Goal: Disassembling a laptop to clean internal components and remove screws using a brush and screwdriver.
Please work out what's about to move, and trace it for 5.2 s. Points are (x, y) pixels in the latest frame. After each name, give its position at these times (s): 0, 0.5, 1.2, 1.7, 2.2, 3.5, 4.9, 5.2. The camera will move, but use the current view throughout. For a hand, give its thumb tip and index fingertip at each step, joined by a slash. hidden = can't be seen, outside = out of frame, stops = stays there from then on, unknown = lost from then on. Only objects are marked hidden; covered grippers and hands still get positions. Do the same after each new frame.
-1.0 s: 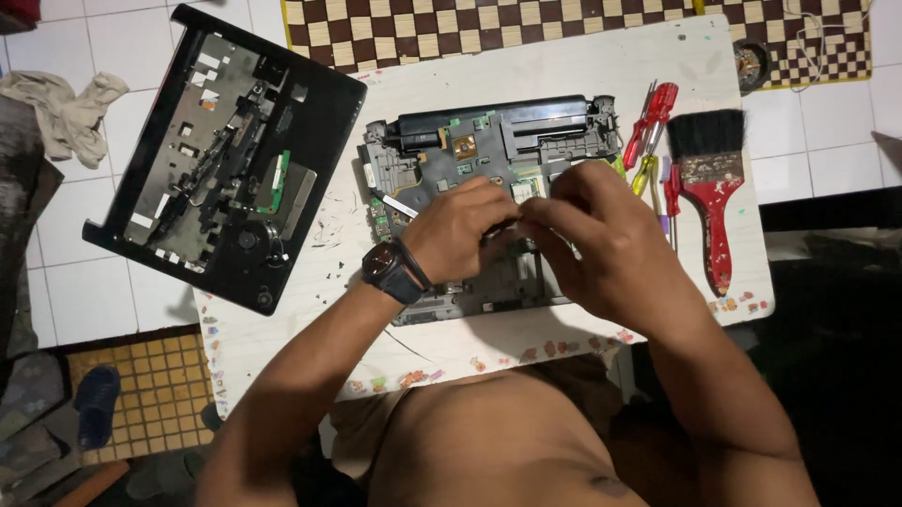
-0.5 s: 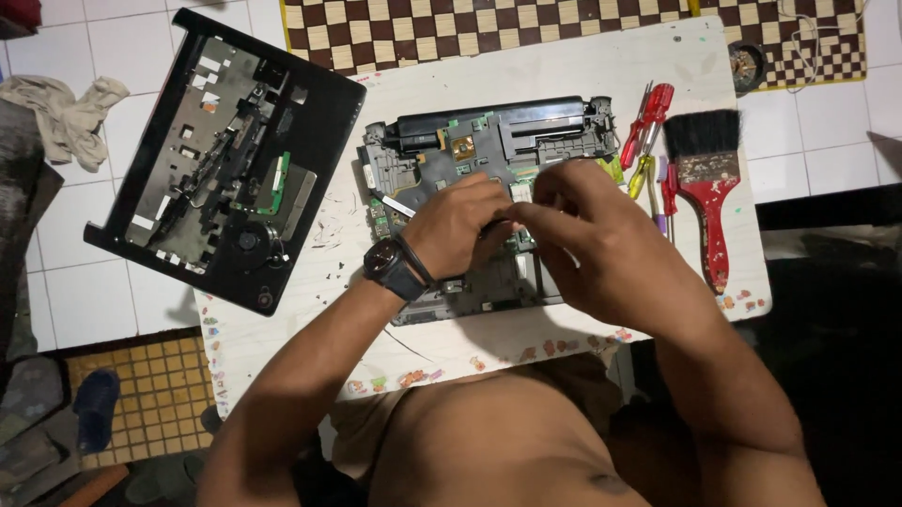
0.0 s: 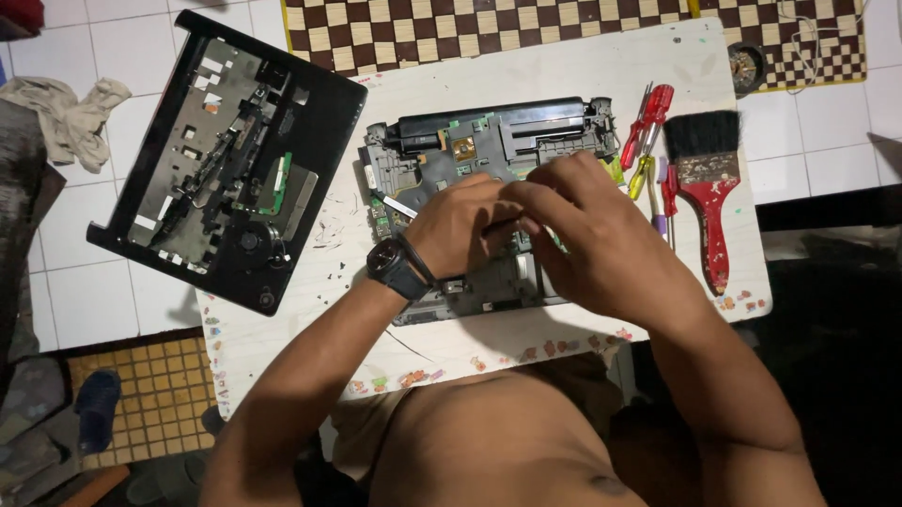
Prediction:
red-handled screwdriver with black shaft: (519, 223) (527, 209) (529, 203) (537, 203) (535, 202) (579, 189) (589, 222) (589, 228)
left hand: (526, 224)/(513, 226) (508, 220)/(509, 222) (523, 220)/(520, 209) (530, 220)/(516, 216) (527, 220)/(521, 207) (496, 225)/(514, 186) (339, 321)/(333, 318) (339, 322)/(333, 313)
right hand: (533, 221)/(511, 190) (536, 224)/(528, 176) (531, 204)/(530, 181) (546, 205)/(526, 168) (544, 216)/(540, 185) (580, 184)/(600, 145) (612, 211)/(631, 193) (608, 214)/(629, 200)

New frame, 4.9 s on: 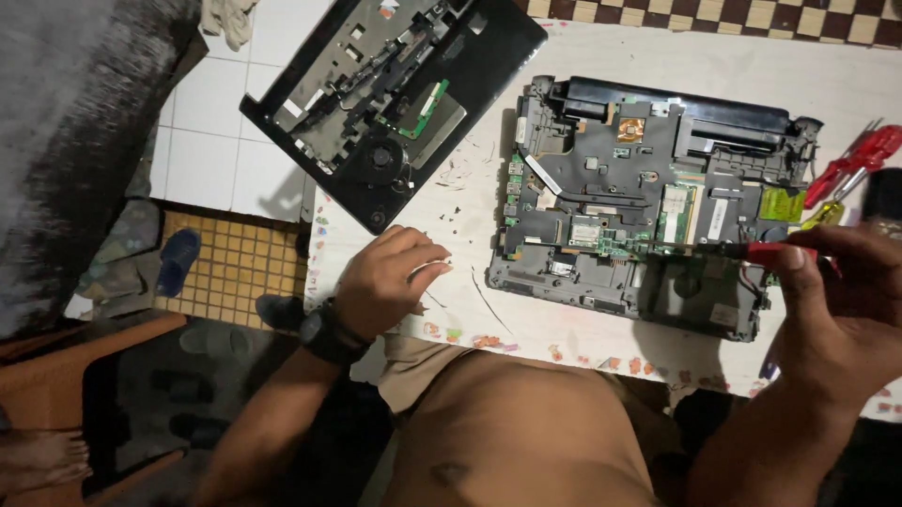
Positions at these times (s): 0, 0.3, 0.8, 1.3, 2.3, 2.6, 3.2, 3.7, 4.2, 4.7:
red-handled screwdriver with black shaft: (753, 252) (751, 258) (736, 271) (661, 257) (739, 234) (696, 218) (645, 194) (611, 199) (631, 187) (649, 186)
left hand: (447, 262)/(442, 257) (448, 263)/(445, 252) (536, 266)/(540, 241) (586, 263)/(588, 255) (542, 191)/(569, 188) (562, 193)/(573, 186) (577, 205)/(585, 207) (561, 203)/(564, 211) (558, 187)/(571, 177) (532, 177)/(537, 166)
right hand: (790, 249)/(825, 237) (784, 251)/(820, 244) (780, 254)/(788, 254) (658, 256)/(689, 234) (750, 220)/(768, 219) (685, 207)/(705, 208) (618, 194)/(642, 182) (589, 210)/(610, 179) (606, 194)/(630, 175) (635, 194)/(655, 162)

